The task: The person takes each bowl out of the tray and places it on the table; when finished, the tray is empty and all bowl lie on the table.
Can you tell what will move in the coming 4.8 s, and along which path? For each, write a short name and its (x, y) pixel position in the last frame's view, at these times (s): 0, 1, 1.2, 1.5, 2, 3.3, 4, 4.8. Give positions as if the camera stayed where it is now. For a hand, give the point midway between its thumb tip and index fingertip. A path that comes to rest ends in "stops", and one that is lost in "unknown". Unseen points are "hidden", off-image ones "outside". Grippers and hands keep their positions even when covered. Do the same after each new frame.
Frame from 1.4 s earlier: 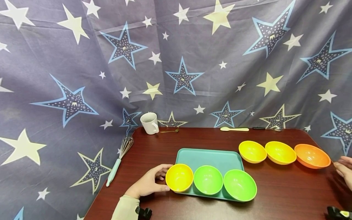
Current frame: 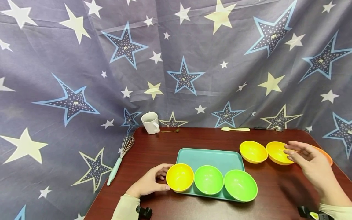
green bowl: (241, 185) (241, 185) (241, 185) (241, 185) (241, 185) (241, 185) (243, 183) (255, 176)
right hand: (282, 147) (253, 161) (248, 164) (245, 166) (241, 169) (241, 172) (243, 170) (257, 166)

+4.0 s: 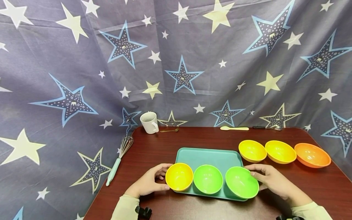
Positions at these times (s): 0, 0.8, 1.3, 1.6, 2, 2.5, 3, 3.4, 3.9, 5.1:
green bowl: (242, 182) (254, 175) (260, 174) stops
right hand: (242, 170) (256, 165) (262, 164) (263, 165) (262, 166) (261, 168) (263, 168) (264, 165) (265, 157) (226, 157)

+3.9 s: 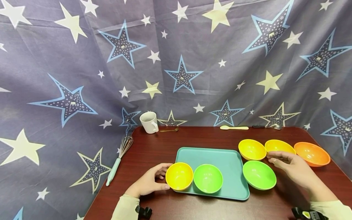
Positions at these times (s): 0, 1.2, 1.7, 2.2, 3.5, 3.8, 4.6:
green bowl: (208, 178) (208, 178) (208, 178) (208, 178) (209, 178) (209, 177) (216, 173)
right hand: (264, 156) (225, 156) (215, 164) (211, 168) (210, 168) (211, 167) (218, 162)

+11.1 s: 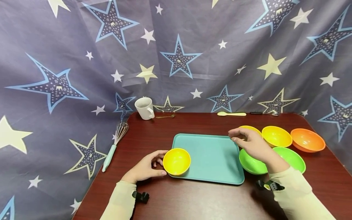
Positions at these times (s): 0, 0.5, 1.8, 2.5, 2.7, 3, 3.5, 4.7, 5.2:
yellow bowl: (177, 162) (177, 162) (177, 162) (176, 161) (175, 161) (176, 161) (180, 157) (209, 148) (227, 144)
right hand: (226, 136) (212, 139) (183, 150) (180, 154) (179, 154) (180, 154) (184, 150) (214, 141) (232, 138)

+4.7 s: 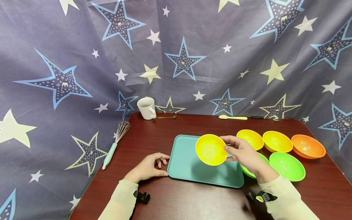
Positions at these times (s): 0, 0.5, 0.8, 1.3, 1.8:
yellow bowl: (211, 150) (229, 147) (244, 145) (271, 147) (293, 151)
right hand: (216, 143) (234, 141) (249, 141) (277, 145) (300, 150)

